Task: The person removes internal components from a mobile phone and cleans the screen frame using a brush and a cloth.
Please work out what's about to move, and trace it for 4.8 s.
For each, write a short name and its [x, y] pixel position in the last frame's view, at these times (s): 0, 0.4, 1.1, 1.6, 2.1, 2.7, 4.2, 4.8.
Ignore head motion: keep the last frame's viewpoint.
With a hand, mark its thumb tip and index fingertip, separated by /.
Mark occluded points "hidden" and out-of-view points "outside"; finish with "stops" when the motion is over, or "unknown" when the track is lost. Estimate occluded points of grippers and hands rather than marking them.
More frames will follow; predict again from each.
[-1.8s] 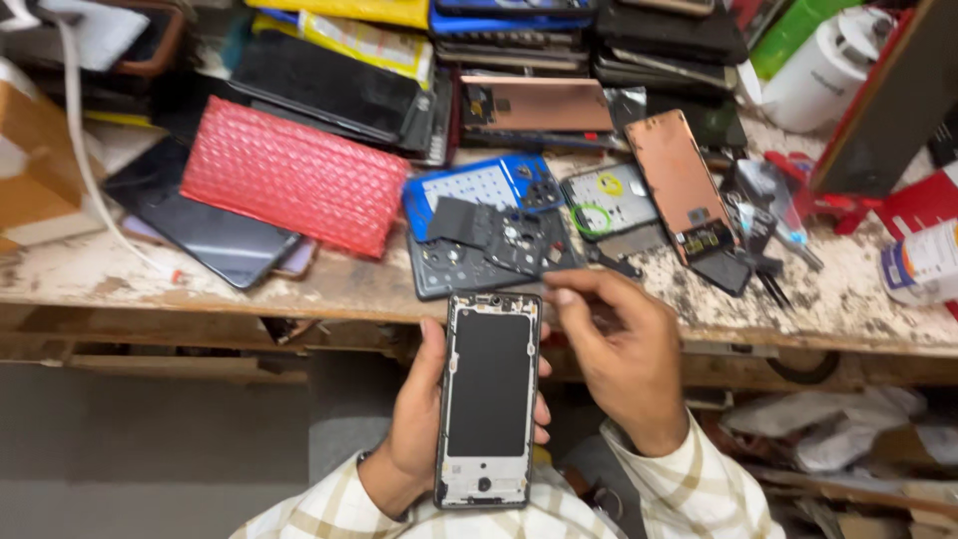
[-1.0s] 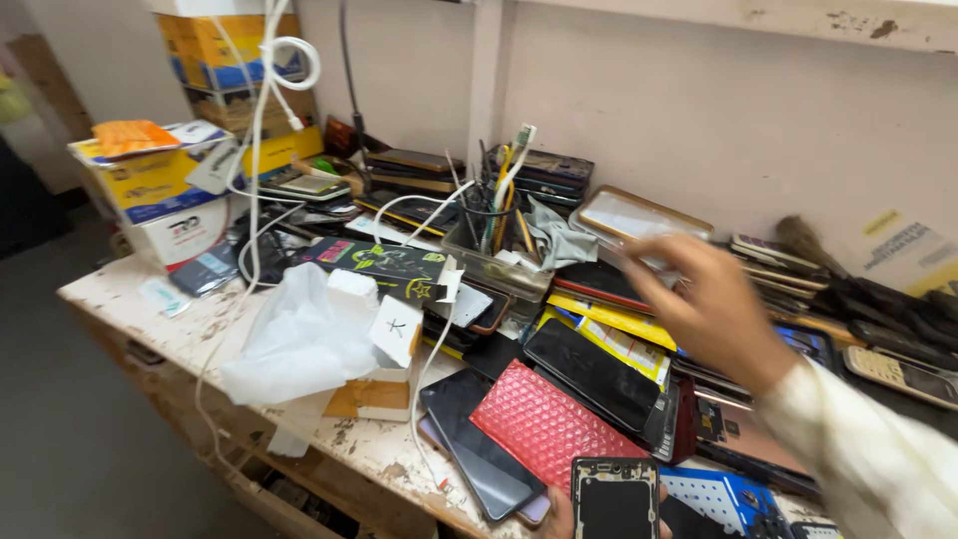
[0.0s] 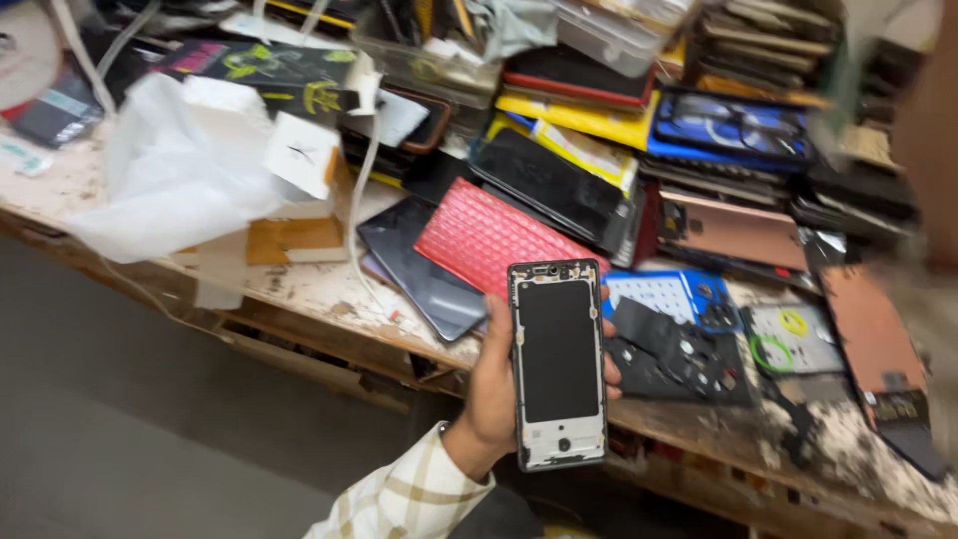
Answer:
disassembled phone body without screen: [558, 364] [624, 497] [640, 524] [637, 522] [640, 520] [637, 518] stops
white and green toothbrush: [619, 146] [875, 457] [866, 500] [843, 503] [842, 494] [841, 495] [796, 511] [865, 492]
left hand: [486, 294]/[599, 288] [558, 398]/[676, 445] [581, 417]/[689, 459] [579, 417]/[687, 468] [583, 422]/[687, 452] [584, 423]/[680, 448] [582, 423]/[679, 460] [583, 430]/[661, 440]
right hand: [798, 18]/outside [809, 441]/[817, 419] [791, 472]/[796, 452] [762, 480]/[759, 459] [778, 461]/[780, 445] [779, 458]/[785, 442] [716, 505]/[712, 477] [746, 448]/[745, 425]

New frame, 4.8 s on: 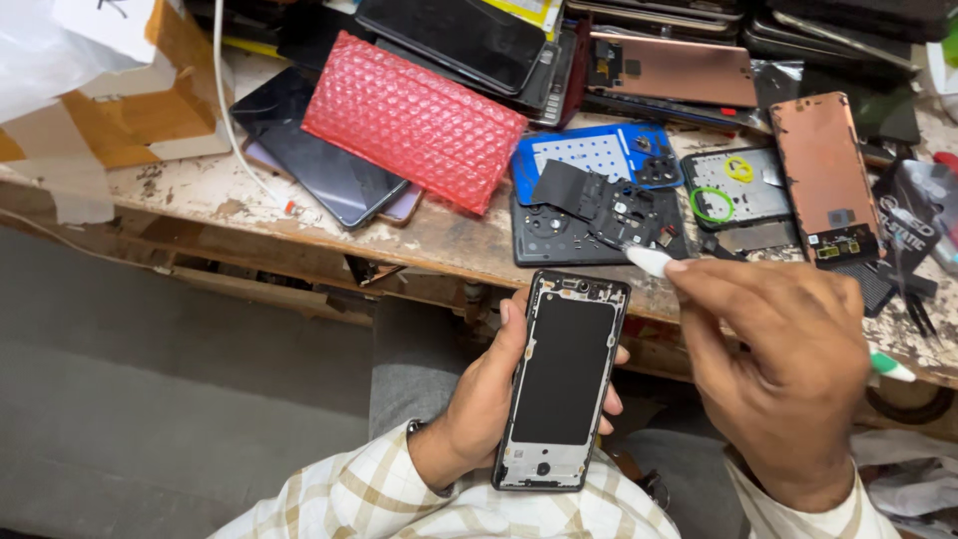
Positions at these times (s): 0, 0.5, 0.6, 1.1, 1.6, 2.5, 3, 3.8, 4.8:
disassembled phone body without screen: [561, 380] [566, 385] [565, 384] [561, 382] [614, 276] [623, 303] [620, 307] [595, 351] [595, 354]
white and green toothbrush: [771, 314] [733, 322] [779, 322] [744, 316] [731, 355] [692, 417] [691, 417] [805, 379] [762, 368]
left hand: [504, 304]/[591, 307] [515, 300]/[621, 339] [511, 301]/[612, 325] [512, 296]/[618, 334] [601, 323]/[599, 236] [667, 374]/[662, 238] [670, 377]/[652, 218] [632, 424]/[631, 300] [629, 430]/[627, 301]
right hand: [667, 297]/[662, 271] [648, 328]/[643, 296] [656, 316]/[651, 288] [649, 314]/[647, 287] [738, 332]/[731, 324] [718, 344]/[695, 319] [720, 342]/[695, 327] [781, 356]/[768, 330] [723, 372]/[680, 334]

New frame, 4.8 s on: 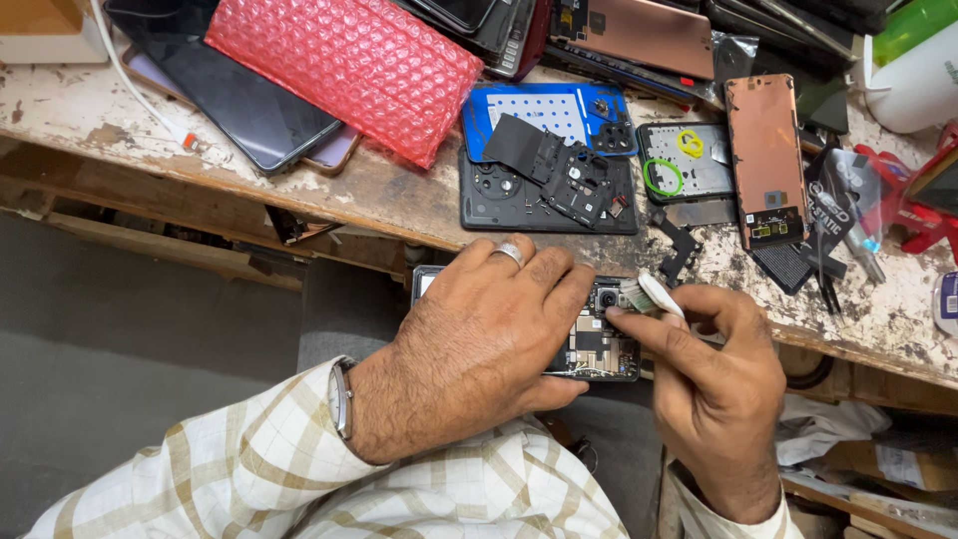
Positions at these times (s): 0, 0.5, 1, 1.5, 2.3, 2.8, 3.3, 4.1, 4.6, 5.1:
disassembled phone body without screen: [542, 325] [540, 325] [539, 321] [539, 313] [547, 312] [528, 306] [526, 313] [514, 236] [497, 216] [492, 213]
white and green toothbrush: [700, 341] [713, 343] [716, 347] [725, 388] [792, 373] [756, 359] [697, 340] [682, 406] [671, 385] [666, 374]
left hand: [571, 402]/[577, 270] [571, 405]/[577, 273] [569, 396]/[575, 260] [572, 391]/[582, 227] [585, 391]/[592, 241] [483, 217]/[588, 246] [475, 222]/[580, 253] [441, 156]/[550, 181] [407, 171]/[532, 159] [404, 167]/[517, 164]
right hand: [662, 345]/[626, 306] [669, 341]/[639, 304] [678, 326]/[682, 309] [648, 390]/[641, 360] [752, 329]/[772, 314] [717, 328]/[736, 318] [652, 316]/[663, 285] [635, 405]/[633, 375] [605, 370]/[609, 340] [611, 348]/[613, 321]

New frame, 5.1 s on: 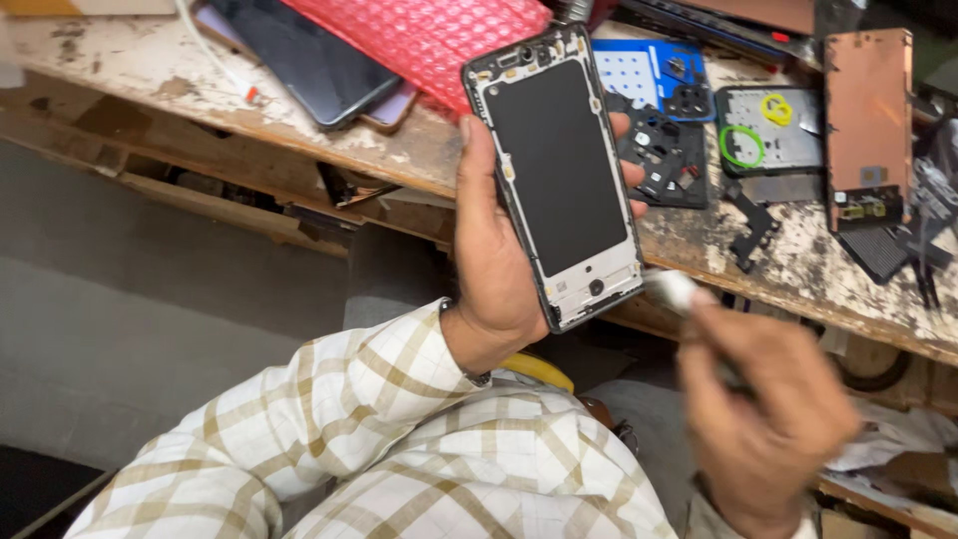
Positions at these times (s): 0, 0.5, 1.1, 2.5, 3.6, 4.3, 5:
disassembled phone body without screen: [554, 177] [562, 182] [612, 252] [602, 281] [597, 284] [598, 287] [591, 279]
white and green toothbrush: [733, 359] [635, 388] [632, 303] [707, 310] [843, 227] [828, 233] [862, 227]
left hand: [463, 124]/[584, 124] [482, 135]/[591, 114] [542, 208]/[641, 203] [565, 188]/[643, 231] [568, 175]/[671, 229] [570, 178]/[668, 236] [562, 178]/[659, 229]
right hand: [671, 328]/[677, 299] [587, 350]/[599, 320] [601, 261]/[615, 220] [649, 274]/[644, 220] [777, 203]/[801, 155] [747, 228]/[739, 174] [752, 222]/[743, 165]

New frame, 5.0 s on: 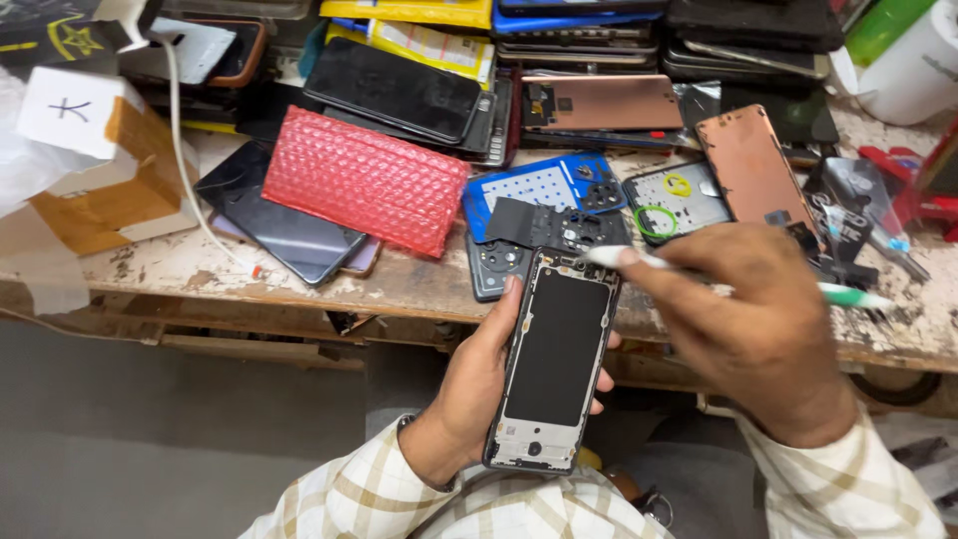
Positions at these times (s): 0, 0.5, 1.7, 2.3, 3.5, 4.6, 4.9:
disassembled phone body without screen: [552, 361] [540, 358] [532, 330] [509, 270] [533, 241] [520, 240] [517, 239]
white and green toothbrush: [737, 280] [772, 249] [741, 224] [728, 226] stops
left hand: [508, 282]/[599, 306] [491, 278]/[587, 291] [473, 254]/[573, 260] [431, 214]/[534, 201] [452, 212]/[566, 205] [442, 214]/[549, 206] [438, 211]/[544, 201]
right hand: [655, 292]/[622, 256] [712, 228]/[708, 205] [700, 205]/[718, 180] [623, 360]/[626, 336] [595, 349]/[593, 315] [547, 377]/[568, 308] [528, 388]/[545, 312]

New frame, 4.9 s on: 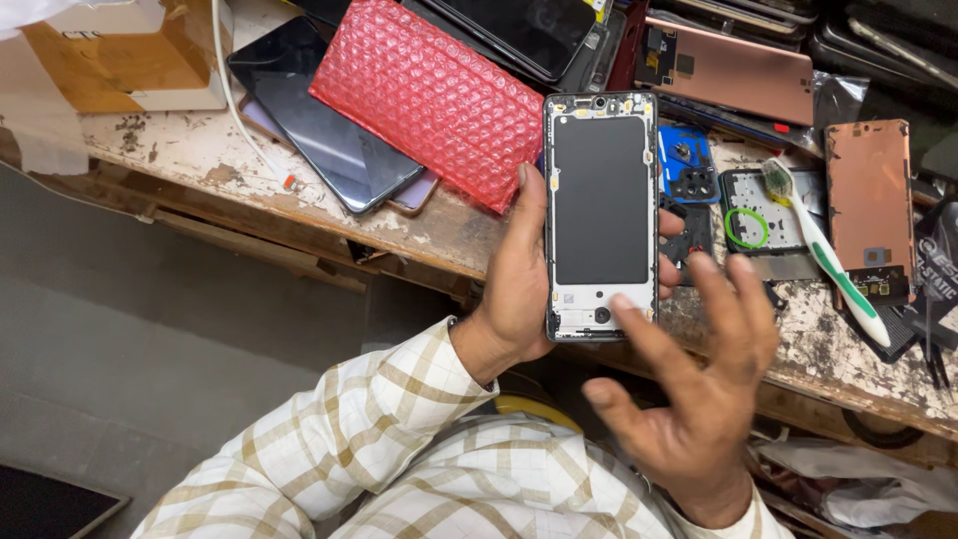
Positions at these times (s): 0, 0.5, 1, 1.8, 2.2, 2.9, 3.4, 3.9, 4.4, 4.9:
disassembled phone body without screen: [600, 217] [602, 217] [600, 217] [596, 217] [592, 221] [587, 217] [592, 219] [599, 220] [629, 236] [634, 242]
white and green toothbrush: [820, 252] [820, 252] [820, 252] [822, 246] outside [754, 361] [752, 352] [678, 357] [733, 291] [732, 288]
left hand: [518, 161]/[644, 180] [520, 165]/[642, 180] [521, 170]/[646, 177] [513, 171]/[651, 192] [507, 177]/[649, 192] [499, 181]/[655, 207] [504, 178]/[655, 211] [492, 184]/[656, 212] [502, 184]/[669, 241] [517, 190]/[676, 228]
right hand: [578, 386]/[613, 307] [588, 400]/[614, 336] [586, 393]/[616, 327] [810, 245]/[827, 240] [956, 280]/outside [717, 383]/[697, 336] [724, 365]/[712, 324] [648, 368]/[631, 322] [693, 321]/[639, 277] [702, 268]/[656, 226]

